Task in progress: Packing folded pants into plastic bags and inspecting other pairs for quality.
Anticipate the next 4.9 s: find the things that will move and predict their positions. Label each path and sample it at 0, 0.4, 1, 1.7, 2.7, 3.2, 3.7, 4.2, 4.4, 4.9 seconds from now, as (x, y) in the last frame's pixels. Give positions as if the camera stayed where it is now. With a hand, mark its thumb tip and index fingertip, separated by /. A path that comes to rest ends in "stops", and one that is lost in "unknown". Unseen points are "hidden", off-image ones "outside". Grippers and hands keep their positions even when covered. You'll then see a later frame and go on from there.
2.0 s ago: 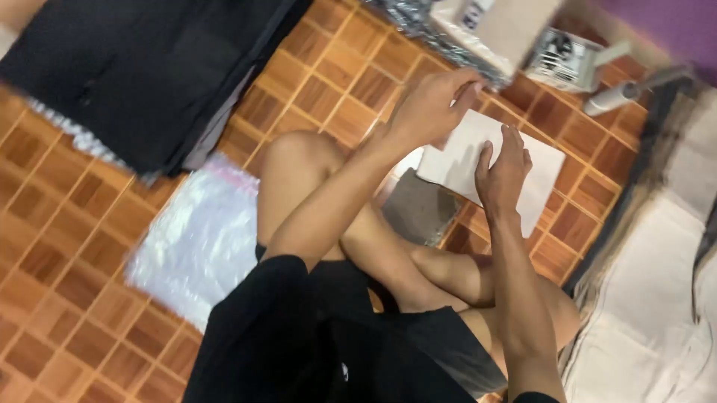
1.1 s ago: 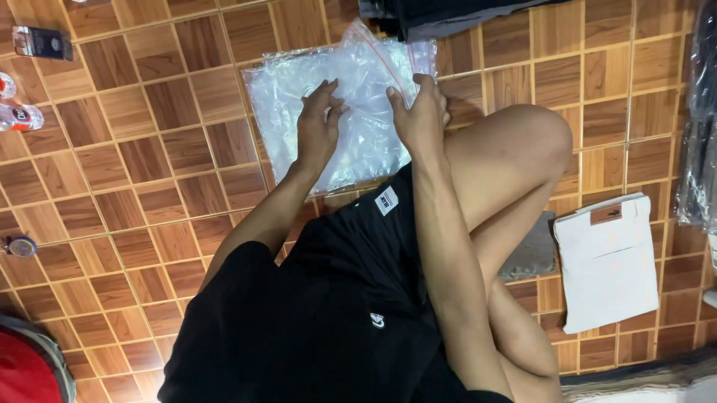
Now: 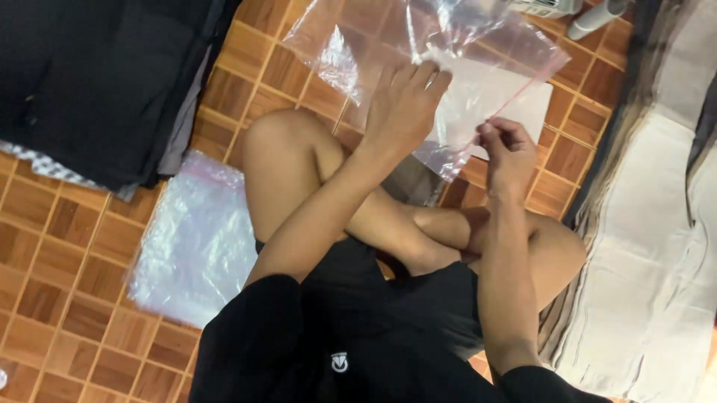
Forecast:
clear plastic zip bag: (426, 67) (438, 97) (438, 104) (528, 212) (490, 201) (455, 153) (460, 138) (464, 144) (439, 125) (443, 103)
left hand: (434, 95)/(440, 85) (451, 129)/(439, 136) (454, 133)/(461, 117) (472, 151)/(467, 102) (448, 118)/(463, 139) (387, 59)/(406, 85) (363, 45)/(374, 80) (389, 56)/(405, 83) (345, 39)/(376, 45) (339, 35)/outside
right hand: (485, 130)/(489, 125) (440, 145)/(451, 139) (468, 151)/(466, 132) (502, 179)/(509, 124) (444, 207)/(463, 160) (445, 185)/(469, 118) (527, 150)/(453, 121) (459, 176)/(451, 148) (442, 180)/(435, 164) (430, 179)/(483, 120)

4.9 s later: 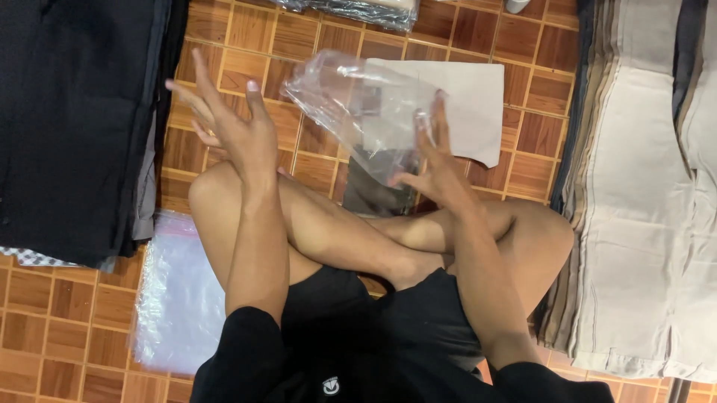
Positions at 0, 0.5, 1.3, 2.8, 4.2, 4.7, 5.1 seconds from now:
folded beige pants: (434, 109) (434, 109) (434, 109) (463, 135) (469, 115) (441, 157) (430, 135)
clear plastic zip bag: (364, 112) (314, 121) (290, 92) (306, 115) (299, 112) (301, 99) (336, 81)
left hand: (250, 80)/(197, 58) (329, 111)/(334, 107) (301, 95)/(301, 89) (352, 119)/(355, 116) (352, 124)/(356, 123) (345, 132)/(349, 113) (373, 139)/(382, 122)
right hand: (387, 183)/(413, 116) (400, 148)/(386, 134) (417, 166)/(417, 171) (481, 134)/(497, 128) (456, 122)/(469, 125) (450, 176)/(442, 168) (429, 160)/(434, 151)

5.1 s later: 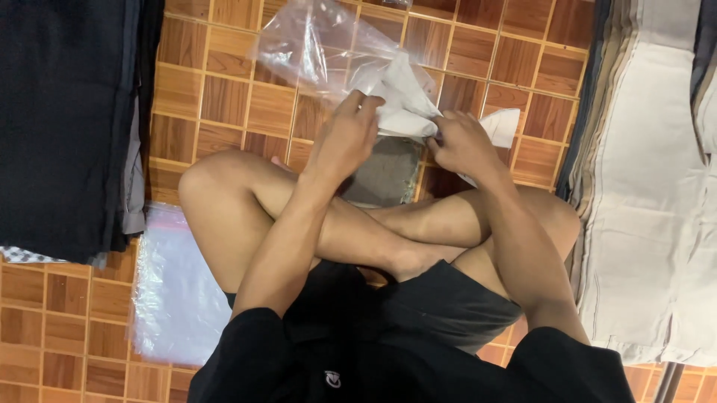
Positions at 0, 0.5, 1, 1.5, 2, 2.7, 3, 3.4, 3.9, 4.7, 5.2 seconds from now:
folded beige pants: (431, 115) (414, 119) (429, 126) (400, 92) (400, 100) (380, 80) (426, 98) (420, 95) (415, 118) (415, 107) (413, 96)
clear plastic zip bag: (334, 56) (421, 58) (437, 57) (417, 60) (401, 91) (389, 82) (434, 98) (427, 98) (421, 117) (420, 105) (418, 93)
left hand: (374, 121)/(384, 103) (356, 97)/(317, 47) (377, 96)/(370, 56) (350, 103)/(388, 100) (325, 117)/(372, 121) (423, 149)/(431, 147) (437, 182)/(442, 172) (342, 76)/(337, 78) (361, 78)/(359, 80) (377, 85)/(381, 57) (385, 94)/(376, 59)
right hand: (431, 143)/(436, 133) (416, 146)/(414, 129) (445, 137)/(438, 116) (362, 138)/(395, 92) (388, 147)/(390, 108) (449, 143)/(443, 119) (530, 107)/(519, 98) (494, 113)/(492, 112) (494, 102)/(498, 98) (454, 95)/(459, 76) (456, 93)/(463, 68)

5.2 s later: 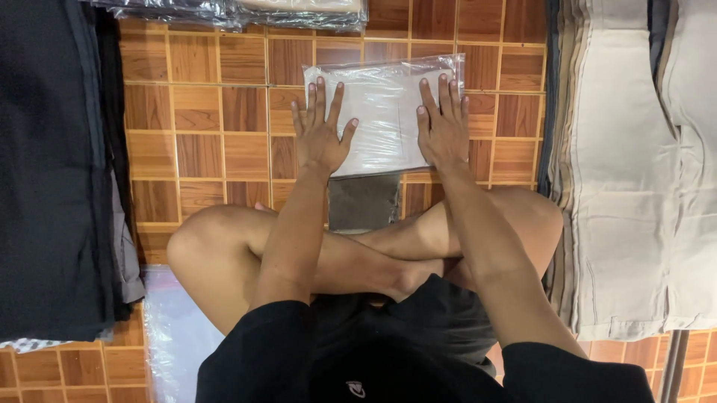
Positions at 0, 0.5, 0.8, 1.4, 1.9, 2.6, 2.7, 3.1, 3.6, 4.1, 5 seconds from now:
large white Crocodile tag: hidden hidden hidden outside outside outside outside outside outside outside (384, 133)
left hand: (353, 120)/(338, 86) (356, 115)/(342, 85) (356, 113)/(341, 82) (355, 111)/(341, 79) (354, 113)/(340, 80) (317, 110)/(292, 84) stops
right hand: (422, 108)/(426, 81) (421, 106)/(422, 79) (420, 103)/(421, 77) (418, 102)/(421, 75) (419, 105)/(422, 76) (453, 89)/(438, 79) (460, 70)/(448, 69) outside outside outside (432, 48)/(429, 45)

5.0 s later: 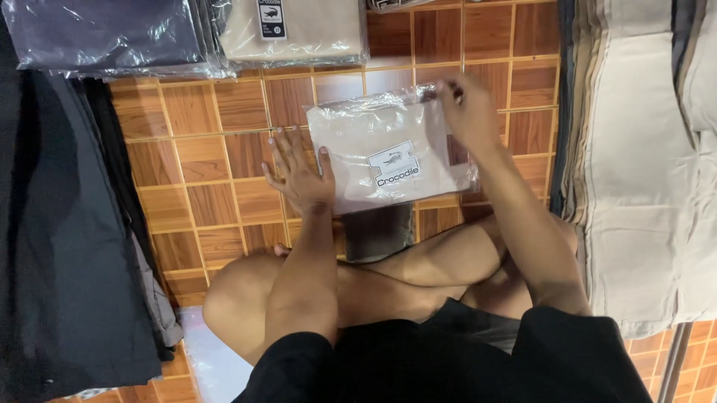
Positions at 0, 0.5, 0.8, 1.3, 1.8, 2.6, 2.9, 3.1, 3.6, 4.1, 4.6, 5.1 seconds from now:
folded beige pants: (388, 154) (388, 154) (388, 154) (388, 154) (388, 154) (391, 148) (396, 169) (411, 194) (416, 192) (422, 209) stops
clear plastic zip bag: (391, 150) (391, 150) (391, 150) (391, 150) (391, 150) (396, 146) (399, 167) (415, 193) (420, 193) (427, 212) stops
small black-and-white tag: hidden hidden hidden hidden (397, 128) (416, 242) (416, 242) (416, 242) (416, 242) (416, 242) (453, 254) (472, 298)
left hand: (323, 150)/(294, 128) (327, 150)/(298, 126) (326, 149)/(298, 127) (326, 152)/(297, 129) (326, 152)/(298, 130) (312, 136)/(302, 125) (322, 153)/(310, 152) (363, 178)/(349, 155) (330, 163)/(304, 137) (409, 211)/(426, 186) (415, 202)/(423, 181) (396, 183)/(410, 170)
right hand: (441, 86)/(439, 81) outside outside outside (428, 140)/(422, 130) (462, 133)/(458, 133) (448, 164)/(440, 147) (429, 172)/(426, 160) (435, 160)/(420, 155) (518, 124)/(507, 127) (435, 186)/(435, 171) (446, 187)/(454, 184)

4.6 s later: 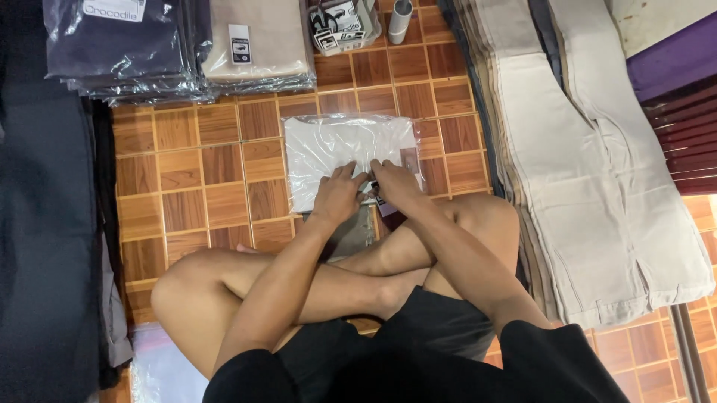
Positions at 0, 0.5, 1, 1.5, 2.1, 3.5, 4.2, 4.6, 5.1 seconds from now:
folded beige pants: (352, 163) (352, 163) (352, 163) (352, 163) (348, 159) (340, 168) (339, 178) (352, 158) (331, 172)
clear plastic zip bag: (353, 161) (353, 161) (353, 161) (353, 161) (349, 157) (341, 165) (340, 177) (356, 157) (333, 168)
large white Crocodile tag: hidden hidden (357, 174) (360, 179) (428, 140) (356, 181) (362, 191) (373, 170) (353, 172)
small black-and-white tag: (375, 188) (375, 182) (336, 136) (356, 133) (452, 116) (349, 157) (334, 162) (338, 144) (309, 162)
left hand: (362, 194)/(366, 177) (336, 166)/(348, 159) (344, 151)/(346, 149) (353, 152)/(354, 154) (302, 160)/(276, 147) (290, 160)/(271, 166) (294, 193)/(274, 206) (308, 172)/(292, 152) (311, 141)/(285, 131)
right hand: (380, 184)/(377, 172) (379, 167)/(386, 166) (366, 157)/(368, 152) (369, 157)/(369, 151) (443, 132)/(445, 132) (377, 170)/(380, 164) (413, 115)/(396, 137) (423, 108)/(431, 106) (380, 124)/(379, 124)

